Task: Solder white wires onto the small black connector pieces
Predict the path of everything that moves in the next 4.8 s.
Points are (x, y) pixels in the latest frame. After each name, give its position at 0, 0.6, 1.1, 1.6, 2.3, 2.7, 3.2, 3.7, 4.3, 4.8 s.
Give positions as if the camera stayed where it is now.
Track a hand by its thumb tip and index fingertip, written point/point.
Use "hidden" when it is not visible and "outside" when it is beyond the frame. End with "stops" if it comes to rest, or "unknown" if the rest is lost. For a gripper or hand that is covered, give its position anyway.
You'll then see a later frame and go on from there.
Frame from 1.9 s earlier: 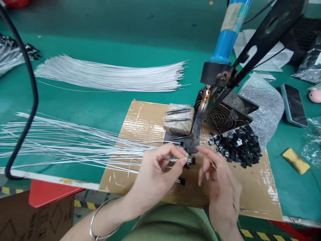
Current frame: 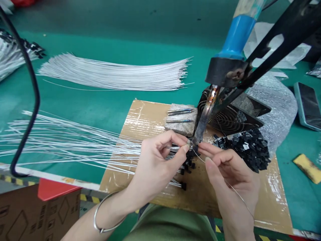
thin solder wire: (227, 182) (227, 182) (227, 184) (227, 186) (225, 188) (225, 188) (224, 190) (221, 191) (217, 192) (218, 192)
right hand: (205, 156)/(209, 169) (205, 157)/(209, 171) (205, 158)/(208, 171) (203, 158)/(207, 170) (203, 158)/(205, 169) (203, 158)/(205, 170) (203, 160)/(204, 170) (201, 161)/(202, 169) stops

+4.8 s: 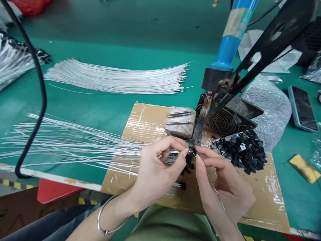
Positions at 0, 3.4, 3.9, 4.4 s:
thin solder wire: (215, 189) hidden (210, 184) (214, 187)
pair of white wires: (118, 139) (116, 135) (106, 135) (113, 134)
small black connector: (193, 151) (183, 159) (186, 161) (189, 159)
left hand: (186, 149)/(186, 155) (176, 158)/(176, 159) (180, 158)/(179, 163) (183, 155)/(183, 163)

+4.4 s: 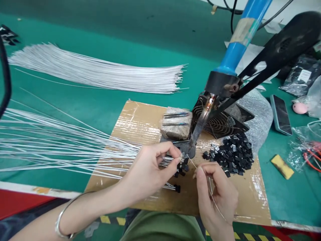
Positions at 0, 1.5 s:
small black connector: (186, 161) (190, 153)

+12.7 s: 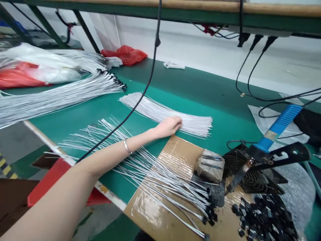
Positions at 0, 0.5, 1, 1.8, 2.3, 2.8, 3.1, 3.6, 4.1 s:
pair of white wires: hidden (162, 125) (165, 161) (168, 169) (167, 173) (167, 174) (169, 174) (170, 168) (168, 166)
left hand: (183, 129)/(184, 124) (181, 131)/(177, 133) (170, 169)/(165, 169) (175, 182)/(171, 182) (179, 188)/(174, 190) (219, 228)/(214, 235) (222, 225)/(214, 233) (222, 215)/(213, 219) (217, 210)/(210, 215)

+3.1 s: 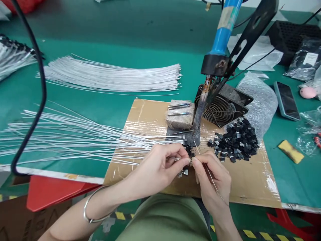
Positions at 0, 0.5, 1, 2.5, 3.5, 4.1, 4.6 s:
thin solder wire: (211, 176) (213, 165) (207, 166) stops
pair of white wires: (120, 137) (118, 131) stops
left hand: (191, 160)/(185, 168) (189, 152)/(182, 159) (186, 150)/(182, 156) (184, 152)/(179, 161) (182, 149)/(180, 157) stops
right hand: (196, 159)/(191, 168) (204, 153)/(192, 151) (191, 153)/(187, 152) (191, 154)/(188, 158) (192, 151)/(188, 154) (192, 150)/(187, 156) (193, 149)/(187, 151)

